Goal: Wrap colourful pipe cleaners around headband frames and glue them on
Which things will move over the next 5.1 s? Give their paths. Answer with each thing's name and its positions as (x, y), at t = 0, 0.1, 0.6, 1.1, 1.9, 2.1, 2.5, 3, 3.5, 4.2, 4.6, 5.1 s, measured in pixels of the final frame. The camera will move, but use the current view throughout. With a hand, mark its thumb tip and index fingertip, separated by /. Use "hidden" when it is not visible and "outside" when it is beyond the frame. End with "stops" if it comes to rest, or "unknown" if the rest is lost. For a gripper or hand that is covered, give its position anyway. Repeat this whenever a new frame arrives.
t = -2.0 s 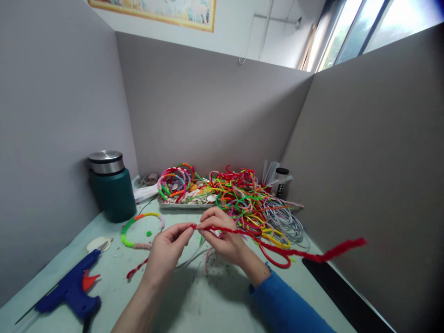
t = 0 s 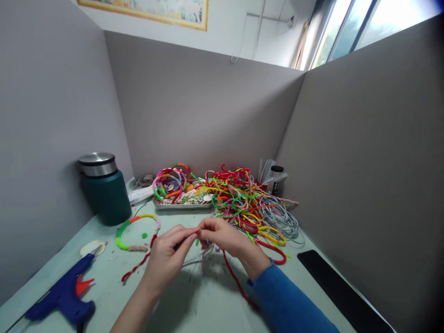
red pipe cleaner: (228, 265) (230, 259) (199, 235) (193, 232) (205, 236) (220, 255) (215, 268) (202, 230) (193, 219) (198, 226) (199, 214) (188, 231)
thin grey headband frame: (193, 262) (194, 256) (199, 245) (188, 256) (194, 241) (192, 249) (191, 264) (200, 246) (187, 232) (181, 237) (179, 254) (182, 242)
left hand: (196, 236)/(202, 233) (195, 235)/(200, 230) (197, 238)/(196, 243) (190, 231)/(192, 230) (191, 232)/(194, 229) (192, 234)/(196, 230) (193, 236)/(199, 233) (196, 238)/(195, 234) (192, 234)/(195, 234) (184, 226)/(185, 223) stops
right hand: (196, 236)/(199, 239) (197, 233)/(200, 236) (199, 229)/(200, 232) (200, 235)/(197, 240) (205, 223)/(202, 228) (200, 229)/(198, 237) (196, 240)/(196, 246) (201, 220)/(195, 218) (193, 232)/(191, 213) (192, 242)/(189, 217) (192, 240)/(188, 218) (196, 229)/(194, 233)

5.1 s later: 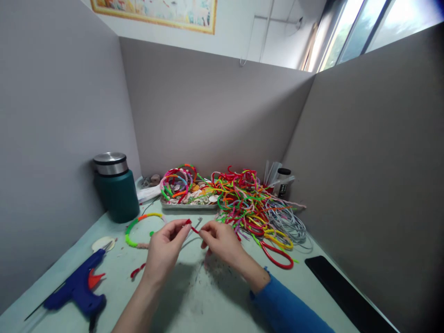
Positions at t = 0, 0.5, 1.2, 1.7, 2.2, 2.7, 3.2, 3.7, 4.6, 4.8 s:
red pipe cleaner: (195, 230) (207, 242) (215, 255) (203, 225) (203, 211) (208, 212) (209, 213) (222, 234) (196, 263) (201, 251)
thin grey headband frame: (190, 241) (199, 238) (201, 253) (203, 247) (196, 233) (190, 232) (189, 250) (190, 248) (209, 274) (210, 248)
left hand: (192, 224)/(191, 223) (198, 232)/(202, 229) (203, 236)/(203, 237) (202, 237)/(201, 242) (197, 233)/(201, 231) (190, 227)/(191, 226) (191, 224)/(191, 223) (192, 225)/(192, 224) (201, 234)/(207, 234) (202, 235)/(207, 232)
right hand: (203, 229)/(201, 233) (207, 224)/(205, 229) (204, 236)/(196, 230) (209, 227)/(196, 217) (203, 231)/(204, 205) (198, 236)/(193, 236) (199, 233)/(194, 235) (214, 220)/(207, 216) (202, 236)/(197, 232) (206, 225)/(198, 220)

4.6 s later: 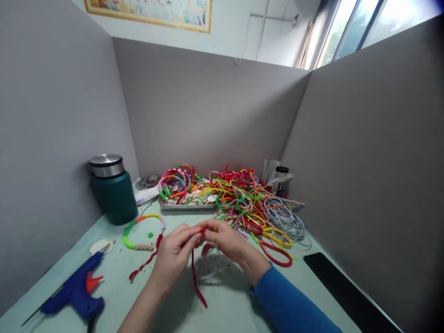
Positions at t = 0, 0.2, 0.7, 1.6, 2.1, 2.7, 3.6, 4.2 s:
red pipe cleaner: (194, 264) (199, 252) (200, 225) (209, 218) (204, 232) (202, 229) (208, 251) (203, 253)
thin grey headband frame: (207, 275) (208, 248) (205, 241) (200, 245) (190, 234) (189, 253) (192, 262) (200, 260)
left hand: (199, 234)/(205, 234) (200, 236)/(205, 232) (200, 237)/(202, 231) (199, 234)/(200, 237) (191, 228)/(193, 228) (193, 227)/(192, 225) (193, 229)/(198, 227) (198, 233)/(201, 228)
right hand: (199, 236)/(194, 232) (203, 225)/(195, 220) (205, 227)/(192, 217) (218, 211)/(219, 195) (209, 225)/(205, 218) (206, 226)/(201, 221) (201, 228)/(197, 235) (201, 236)/(193, 226)

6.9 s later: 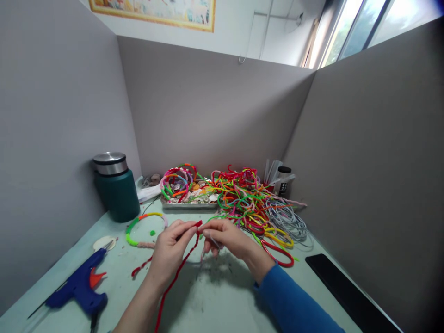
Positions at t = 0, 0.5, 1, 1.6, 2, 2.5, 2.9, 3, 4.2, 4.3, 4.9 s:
red pipe cleaner: (181, 266) (206, 231) (207, 218) (179, 237) (179, 251) (185, 264) (174, 274) (174, 277) (202, 217) (195, 218) (184, 265)
thin grey headband frame: (198, 263) (200, 260) (209, 249) (198, 241) (191, 256) (197, 252) (203, 263) (206, 269) (211, 247) (211, 247) (193, 242)
left hand: (196, 228)/(201, 226) (202, 234)/(210, 233) (206, 240)/(207, 239) (196, 235)/(199, 237) (193, 227)/(194, 224) (195, 227)/(195, 227) (198, 231)/(200, 230) (199, 232)/(200, 231) (208, 241)/(211, 245) (208, 241)/(211, 244) (194, 226)/(197, 228)
right hand: (203, 233)/(197, 235) (205, 233)/(199, 233) (207, 225)/(210, 219) (201, 237)/(194, 238) (201, 243)/(195, 247) (209, 236)/(199, 235) (203, 232)/(199, 238) (204, 236)/(198, 239) (206, 226)/(203, 216) (206, 226)/(203, 222) (201, 243)/(192, 245)

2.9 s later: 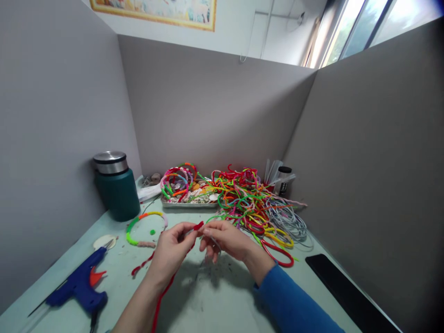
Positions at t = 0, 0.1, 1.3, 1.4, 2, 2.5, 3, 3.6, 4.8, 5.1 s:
red pipe cleaner: (173, 273) (174, 276) (202, 216) (195, 217) (184, 264) (186, 263) (196, 237) (209, 233) (199, 225) (198, 258)
thin grey headband frame: (203, 262) (206, 268) (211, 247) (211, 247) (193, 241) (188, 253) (198, 260) (208, 248) (206, 241) (196, 241)
left hand: (198, 230)/(200, 229) (199, 232)/(200, 230) (208, 240)/(211, 245) (208, 240)/(211, 244) (194, 225)/(197, 227) (195, 224)/(195, 225) (198, 228)/(202, 231) (203, 235)/(204, 238) (205, 237)/(206, 241) (199, 231)/(201, 237)
right hand: (203, 231)/(199, 237) (204, 235)/(198, 238) (206, 225)/(203, 215) (206, 225)/(203, 221) (201, 242)/(192, 244) (203, 242)/(194, 243) (203, 235)/(199, 236) (207, 229)/(204, 228) (206, 228)/(205, 231) (203, 238)/(199, 240)

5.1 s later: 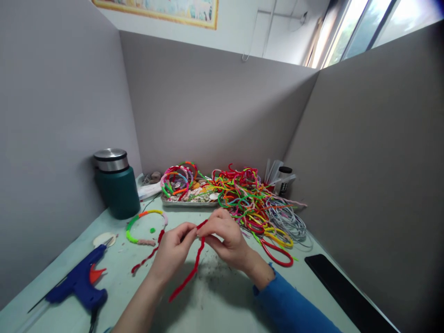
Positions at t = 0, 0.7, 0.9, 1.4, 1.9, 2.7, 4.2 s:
red pipe cleaner: (198, 256) (197, 257) (201, 256) (200, 248) (211, 234) (205, 213) (203, 228)
thin grey headband frame: (196, 240) (191, 249) (196, 246) (203, 261) (202, 256) (214, 243) (201, 264)
left hand: (199, 230)/(201, 236) (199, 225)/(197, 228) (198, 227)/(198, 228) (203, 234)/(203, 233) (206, 236)/(205, 236) (207, 239)/(206, 243) (201, 233)/(203, 233)
right hand: (203, 237)/(199, 239) (213, 220)/(206, 214) (215, 211)/(208, 221) (205, 241)/(202, 241) (204, 233)/(202, 237) (206, 228)/(208, 224) (209, 224)/(205, 232)

